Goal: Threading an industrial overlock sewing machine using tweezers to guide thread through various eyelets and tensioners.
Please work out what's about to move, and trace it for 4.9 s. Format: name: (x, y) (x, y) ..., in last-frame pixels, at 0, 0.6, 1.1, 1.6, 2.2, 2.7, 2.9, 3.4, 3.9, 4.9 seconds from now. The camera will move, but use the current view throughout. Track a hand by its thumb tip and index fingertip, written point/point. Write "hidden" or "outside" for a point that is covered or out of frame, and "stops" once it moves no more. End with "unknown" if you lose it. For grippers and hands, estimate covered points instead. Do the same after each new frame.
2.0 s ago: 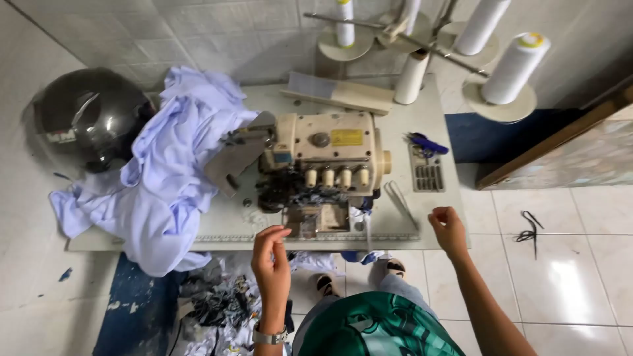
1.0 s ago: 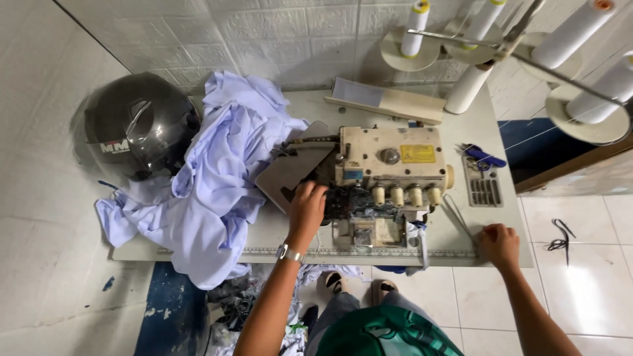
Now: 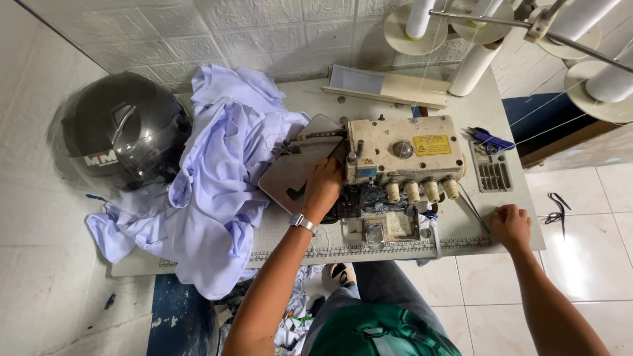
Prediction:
white thread strand: hidden (342, 188) (336, 181) (309, 172) (296, 183) (315, 186) (320, 199) (331, 208) (330, 184) (285, 165)
left hand: (334, 178)/(342, 173) (342, 182)/(341, 193) (332, 173)/(341, 178) (301, 164)/(303, 173) (269, 173)/(275, 181) (319, 172)/(321, 168) (336, 185)/(342, 188) (346, 179)/(341, 186) (318, 177)/(324, 183) (218, 151)/(223, 153)
right hand: (499, 215)/(502, 211) (502, 211)/(508, 213) (502, 212)/(507, 214) (499, 232)/(498, 228) (321, 195)/(324, 191) (303, 212)/(309, 218) (292, 222)/(300, 225) (315, 233)/(312, 224) (340, 239)/(340, 232) (341, 203)/(337, 181)

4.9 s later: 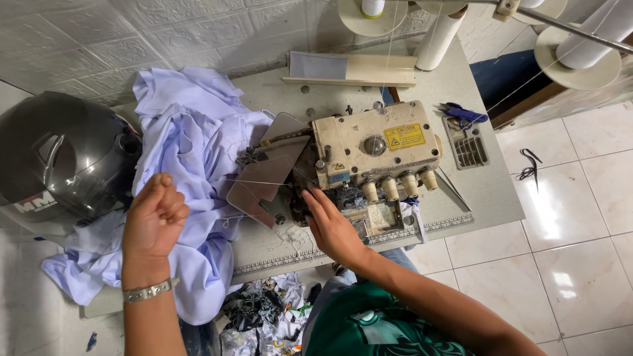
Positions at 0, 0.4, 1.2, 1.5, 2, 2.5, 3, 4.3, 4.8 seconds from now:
white thread strand: (242, 182) (237, 192) (283, 234) (285, 185) (271, 194) (249, 193) (241, 201) hidden hidden
left hand: (160, 180)/(166, 182) (148, 190)/(158, 199) (308, 199)/(319, 204) (273, 189)/(282, 195) (238, 197)/(249, 210) (207, 191)/(220, 204) (194, 195)/(203, 205) (244, 269)/(246, 273) (221, 331)/(230, 328)
right hand: (310, 216)/(302, 192) (304, 198)/(300, 200) (253, 285)/(253, 284) (257, 281)/(257, 283) (301, 207)/(299, 182) (285, 200)/(282, 201) (273, 209)/(272, 215) (436, 214)/(422, 218) (355, 291)/(345, 293)

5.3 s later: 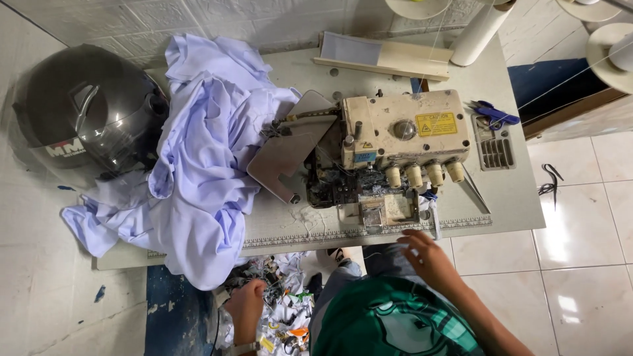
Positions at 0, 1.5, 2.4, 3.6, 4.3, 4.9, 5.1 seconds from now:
white thread strand: hidden (372, 210) (392, 222) (373, 190) (364, 180) (352, 186) (353, 189)
left hand: (255, 291)/(267, 291) (345, 185)/(344, 181) (343, 177)/(342, 177) (341, 170)/(340, 172) (325, 177)/(328, 167) (321, 195)/(329, 188) (327, 201)/(335, 194)
right hand: (403, 250)/(397, 242) (390, 213)/(382, 209) (407, 233)/(400, 230) (382, 195)/(377, 191) (370, 181)/(369, 182) (375, 185)/(375, 189) (384, 187)/(384, 190)

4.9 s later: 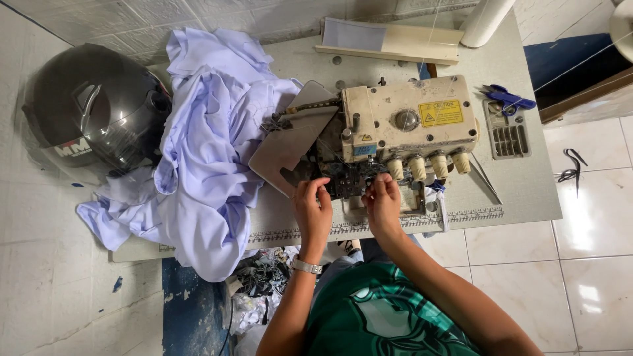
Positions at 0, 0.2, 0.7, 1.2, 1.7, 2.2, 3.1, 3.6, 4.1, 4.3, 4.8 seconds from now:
white thread strand: (352, 179) (354, 182) (363, 185) (361, 186) (362, 190) (374, 203) (376, 197) (375, 198) (383, 197) (391, 197) (392, 201)
left hand: (320, 189)/(328, 182) (327, 195)/(335, 188) (338, 198)/(346, 191) (342, 204)/(350, 197) (342, 205)/(351, 200) (362, 221)/(374, 214) (367, 214)/(376, 208) (363, 218)/(372, 211) (353, 214)/(361, 206) (364, 216)/(371, 209) (367, 218)/(376, 212)
right hand: (377, 177)/(377, 181) (387, 179)/(386, 182) (391, 179)/(390, 177) (376, 168)/(377, 176) (378, 169)/(380, 175) (382, 170)/(380, 178) (380, 187)/(376, 183) (378, 178)/(376, 177) (409, 196)/(405, 189) (414, 190)/(411, 187) (412, 178)/(410, 173)

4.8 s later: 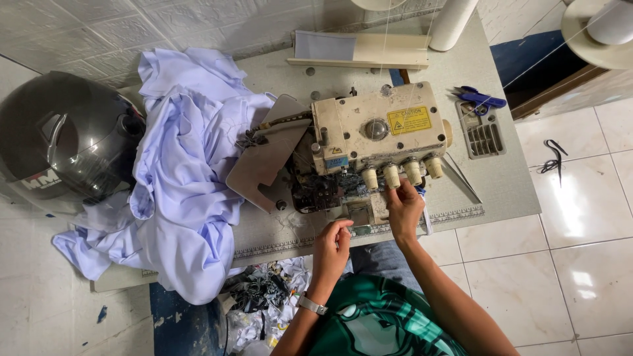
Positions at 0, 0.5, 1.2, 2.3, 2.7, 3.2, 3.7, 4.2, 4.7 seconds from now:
metal tweezers: (464, 177) (460, 171) (430, 210) (360, 214) stops
white thread strand: (369, 210) (356, 219) (352, 224) (355, 226) (354, 228) (354, 227) (354, 226) (354, 225) (351, 214)
right hand: (388, 186)/(386, 180) (452, 184)/(453, 184) (435, 218)/(434, 208) (356, 197)/(356, 199) (359, 201)/(358, 201) stops

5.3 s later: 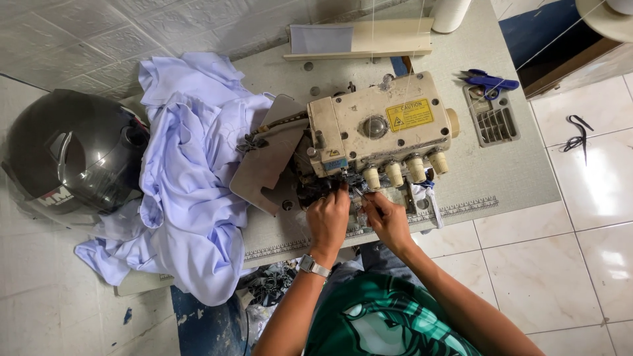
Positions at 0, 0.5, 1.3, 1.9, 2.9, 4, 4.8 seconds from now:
metal tweezers: (363, 199) (362, 197) (367, 193) (376, 200) (373, 198) stops
right hand: (366, 203)/(360, 200) (365, 203)/(360, 199) (370, 198)/(369, 202) (376, 205)/(376, 199) (374, 204)/(375, 198) (372, 207)/(371, 200) (371, 204)/(372, 203)

